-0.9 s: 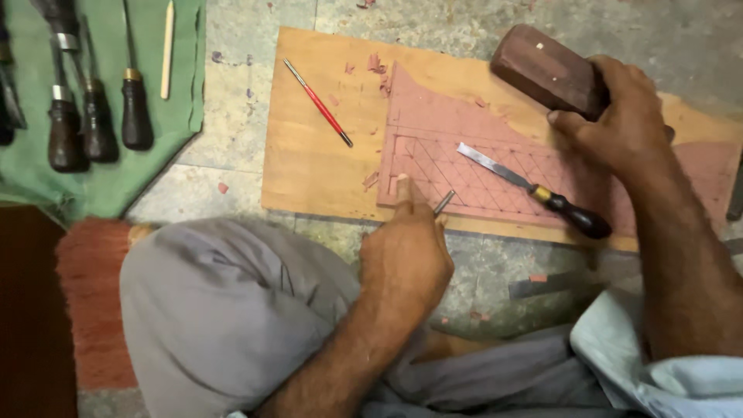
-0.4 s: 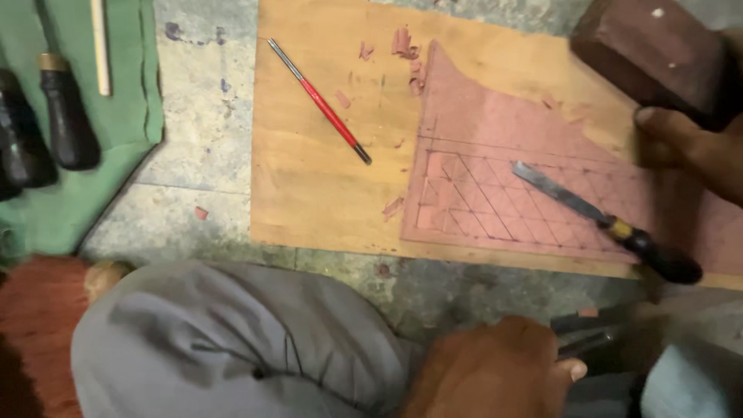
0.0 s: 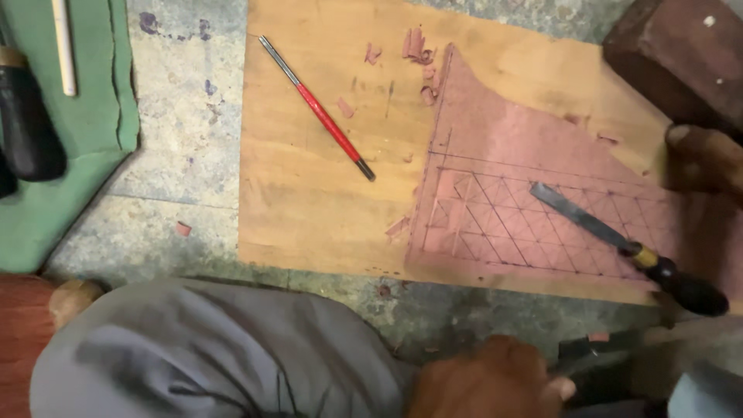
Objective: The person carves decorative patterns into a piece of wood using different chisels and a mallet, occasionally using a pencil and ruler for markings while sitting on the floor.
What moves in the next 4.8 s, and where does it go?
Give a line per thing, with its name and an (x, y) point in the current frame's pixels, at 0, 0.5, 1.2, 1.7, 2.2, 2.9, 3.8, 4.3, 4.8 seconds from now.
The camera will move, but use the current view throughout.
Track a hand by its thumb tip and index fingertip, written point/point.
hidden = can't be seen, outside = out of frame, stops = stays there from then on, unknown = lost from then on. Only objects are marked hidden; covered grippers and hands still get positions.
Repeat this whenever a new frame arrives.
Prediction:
flat chisel with black handle and brass ferrule: (639, 254) (639, 254) (639, 254) (658, 253) (644, 255) (621, 250) (613, 237) (622, 233) (622, 226)
small all-metal chisel: (539, 323) (493, 274) (500, 221) (437, 156) (383, 181) (312, 213) stops
left hand: (565, 397)/(526, 368) (498, 300)/(471, 264) (503, 234)/(476, 226) (436, 168)/(425, 168) (373, 189)/(366, 171) (405, 97)/(405, 98) (383, 223)/(382, 200) (410, 238)/(412, 210) (428, 270)/(427, 237)
right hand: (653, 135)/(675, 101) (689, 119)/outside (698, 266)/outside (616, 322)/(648, 245) (610, 285)/(634, 245) (606, 277)/(628, 240) (609, 260)/(630, 238) (610, 264)/(632, 230) (608, 258)/(628, 226)

